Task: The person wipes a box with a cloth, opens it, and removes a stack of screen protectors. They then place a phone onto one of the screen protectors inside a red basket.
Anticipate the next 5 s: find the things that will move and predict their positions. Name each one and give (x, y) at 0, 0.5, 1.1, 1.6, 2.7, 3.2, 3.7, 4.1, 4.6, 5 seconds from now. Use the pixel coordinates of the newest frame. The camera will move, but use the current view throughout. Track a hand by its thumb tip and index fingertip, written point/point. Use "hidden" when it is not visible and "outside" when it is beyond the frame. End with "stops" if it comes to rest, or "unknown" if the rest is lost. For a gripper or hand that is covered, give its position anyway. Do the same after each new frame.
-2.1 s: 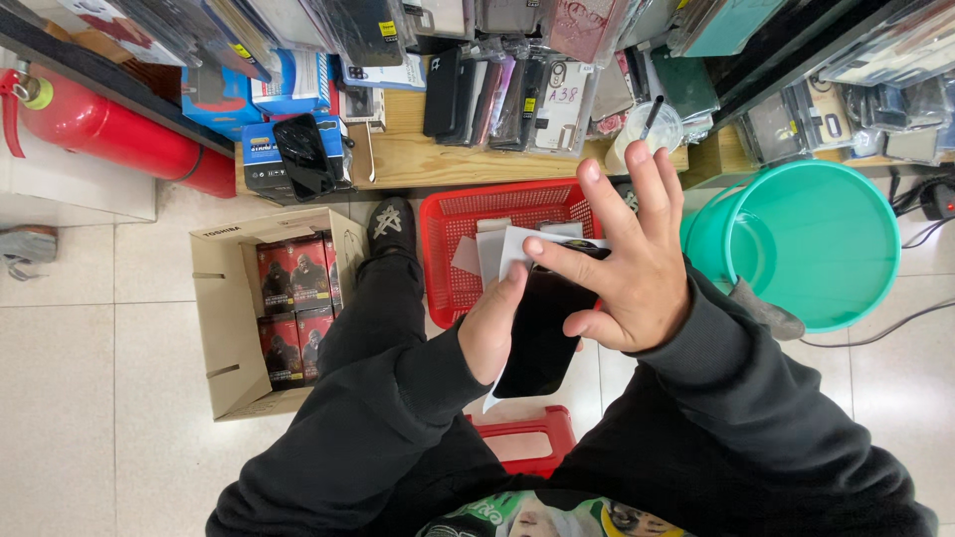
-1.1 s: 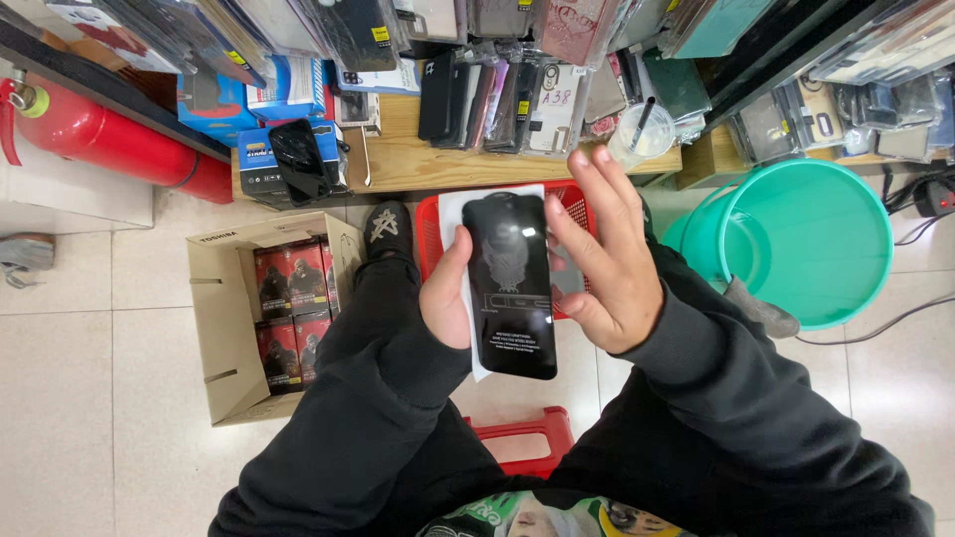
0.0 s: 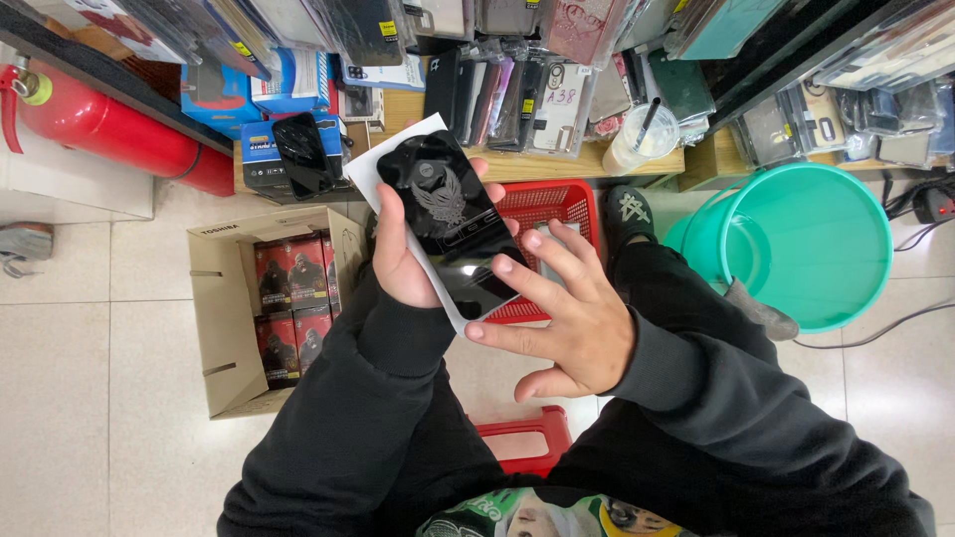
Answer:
black screen protector with eagle print: (451, 224) (436, 234) (455, 232) (513, 270) (553, 260) (602, 254) (607, 247) (595, 239) (582, 230) (579, 236)
white paper sleeve: (418, 246) (412, 254) (425, 259) (470, 243) (525, 254) (465, 228) (476, 225) (479, 222) (494, 226) (493, 223)
left hand: (385, 189)/(477, 167) (357, 196)/(438, 158) (391, 194)/(413, 136) (501, 256)/(508, 172) (578, 297)/(525, 177) (493, 238)/(476, 169) (491, 227)/(496, 182) (500, 228)/(510, 180) (519, 221)/(524, 167) (509, 213)/(518, 170)
right hand: (529, 406)/(471, 334) (555, 372)/(514, 295) (538, 391)/(492, 321) (558, 412)/(502, 344) (571, 266)/(571, 173) (659, 195)/(574, 164) (677, 199)/(599, 143) (657, 190)/(596, 134) (647, 174)/(586, 126) (639, 189)/(580, 134)

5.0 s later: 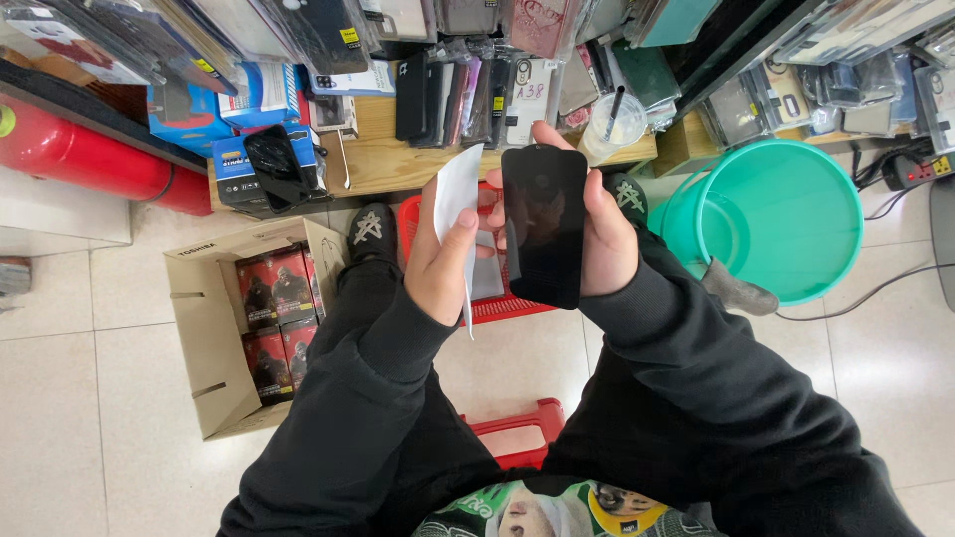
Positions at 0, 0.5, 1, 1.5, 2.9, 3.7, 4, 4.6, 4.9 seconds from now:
black screen protector with eagle print: (543, 227) (549, 229) (531, 235) (483, 215) (471, 228) (488, 248) (447, 240) (438, 247) (523, 277)
white paper sleeve: (458, 221) (451, 220) (469, 228) (445, 259) (423, 253) (433, 284) (422, 299) (417, 292) (487, 304)
left hand: (470, 209)/(480, 167) (456, 209)/(456, 164) (496, 226)/(472, 161) (460, 231)/(498, 191) (421, 261)/(501, 221) (447, 279)/(507, 223) (394, 241)/(490, 237) (396, 229)/(476, 220) (491, 238)/(571, 321)
right hand: (594, 176)/(537, 127) (595, 183)/(544, 130) (551, 221)/(547, 146) (560, 189)/(539, 139) (535, 200)/(502, 192) (535, 200)/(505, 202) (537, 202)/(506, 204) (535, 211)/(503, 196) (565, 235)/(501, 144)

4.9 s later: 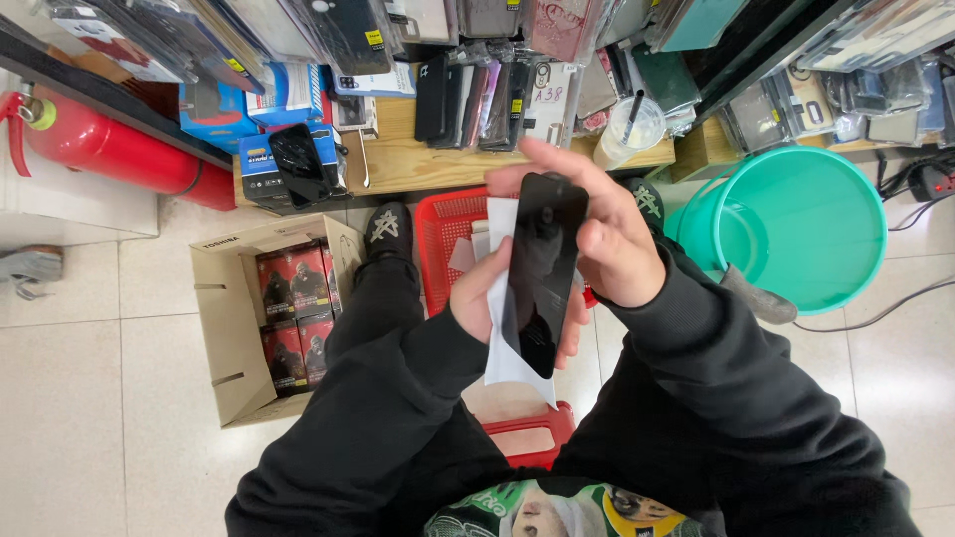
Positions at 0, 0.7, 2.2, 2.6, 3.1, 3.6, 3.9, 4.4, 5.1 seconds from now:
black screen protector with eagle print: (542, 272) (665, 177) (550, 196) hidden hidden hidden hidden hidden hidden
white paper sleeve: (504, 298) (553, 295) (545, 286) (539, 276) (538, 279) (466, 233) (481, 210) (541, 248) (530, 267)
left hand: (510, 234)/(588, 318) (565, 280)/(547, 300) (544, 246)/(539, 257) (537, 237)/(527, 254) (535, 240)/(525, 259) (425, 175)/(426, 226) (421, 168)/(438, 173) (536, 234)/(506, 257) (499, 210)/(482, 259)
right hand: (586, 229)/(525, 141) (743, 105)/(670, 61) (592, 183)/(534, 166) (584, 190)/(541, 187) (562, 207)/(547, 225) (482, 313)/(487, 324) (489, 289)/(490, 308) (570, 190)/(560, 217) (561, 194)/(563, 224)

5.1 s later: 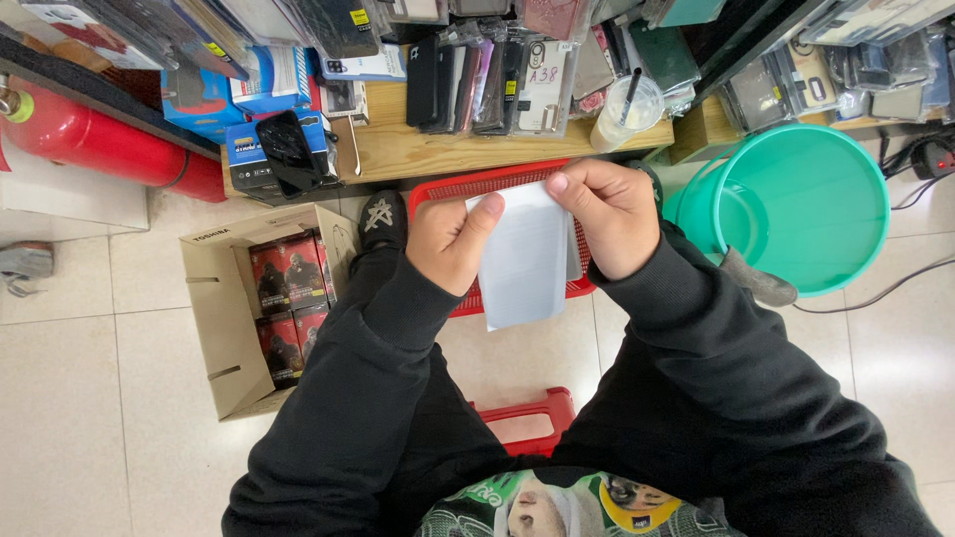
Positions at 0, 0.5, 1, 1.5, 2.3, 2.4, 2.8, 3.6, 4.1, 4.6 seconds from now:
white paper sleeve: (522, 255) (469, 220) (439, 175) (516, 90) (468, 151) (471, 202) (489, 245) (493, 240) (492, 242) (490, 261)
left hand: (489, 196)/(473, 248) (412, 140)/(440, 154) (335, 124)/(362, 133) (488, 202)/(485, 200) (454, 182)/(459, 176) (461, 226)/(463, 217) (480, 266)/(482, 260) (531, 282)/(521, 247) (524, 284)/(515, 259) (547, 254)/(530, 252)
right hand: (554, 178)/(556, 209) (496, 238)/(497, 257) (505, 235)/(506, 248) (555, 173)/(548, 187) (545, 219)/(548, 231) (547, 222)/(544, 227) (587, 197)/(584, 188) (591, 192)/(587, 193) (598, 189)/(591, 189) (644, 142)/(633, 162)

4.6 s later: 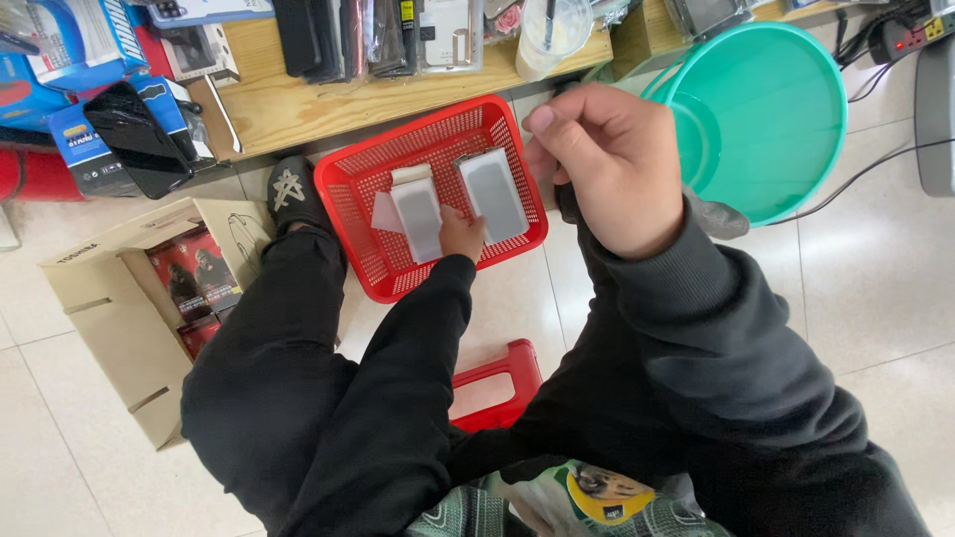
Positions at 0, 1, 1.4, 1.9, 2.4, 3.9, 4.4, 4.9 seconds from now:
white paper sleeve: (494, 195) (445, 131) (344, 46) (311, 186) (384, 246) (459, 333) (486, 338) (470, 345)
black screen protector with eagle print: hidden hidden hidden hidden hidden (447, 219) (529, 155) (459, 250)
left hand: (482, 216)/(463, 216) (435, 177)/(423, 165) (367, 152)/(334, 102) (127, 166)/(307, 107) (260, 271)/(356, 139) (382, 307)/(465, 281) (441, 315)/(515, 301) (382, 270)/(498, 251)
right hand: (542, 111)/(534, 137) (500, 105)/(481, 102) (380, 153)/(390, 148) (339, 296)/(351, 307) (383, 379)/(398, 379) (504, 211)/(379, 173) (685, 16)/outside (557, 105)/(424, 105)

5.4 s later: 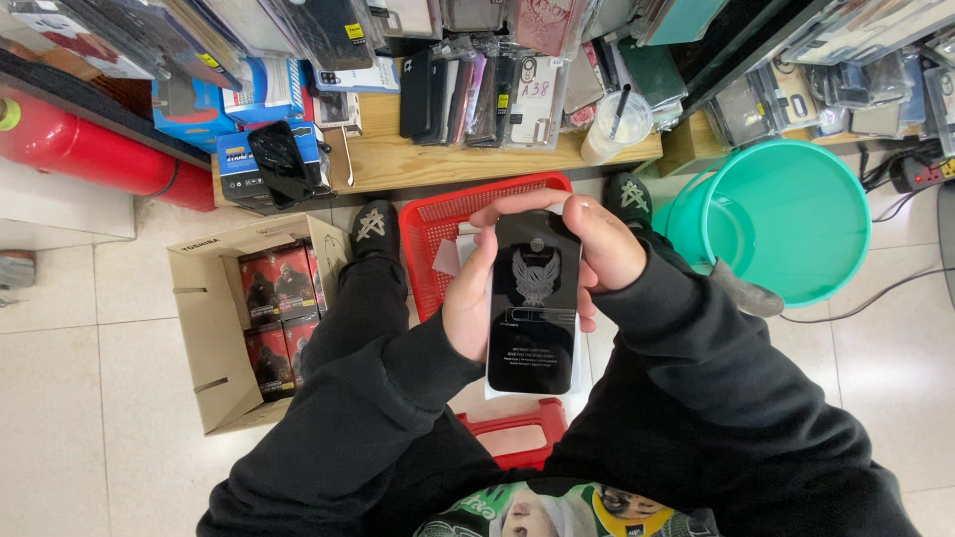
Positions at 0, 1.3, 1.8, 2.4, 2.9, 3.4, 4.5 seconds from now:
white paper sleeve: (576, 336) (480, 167) (454, 151) (456, 152) (447, 200) (486, 216) (494, 219)
black screen protector with eagle print: (533, 303) (477, 263) (456, 250) (457, 249) (496, 280) (518, 301) (511, 307)
left hand: (484, 232)/(583, 274) (415, 194)/(490, 179) (387, 186)/(495, 204) (389, 189)/(492, 201) (446, 213)/(524, 194) (481, 232)/(548, 227) (486, 236)/(535, 229)
right hand: (570, 201)/(496, 207) (506, 369)/(450, 295) (494, 429)/(436, 361) (498, 419)/(442, 360) (532, 351)/(466, 291) (565, 286)/(525, 195) (556, 303)/(513, 218)

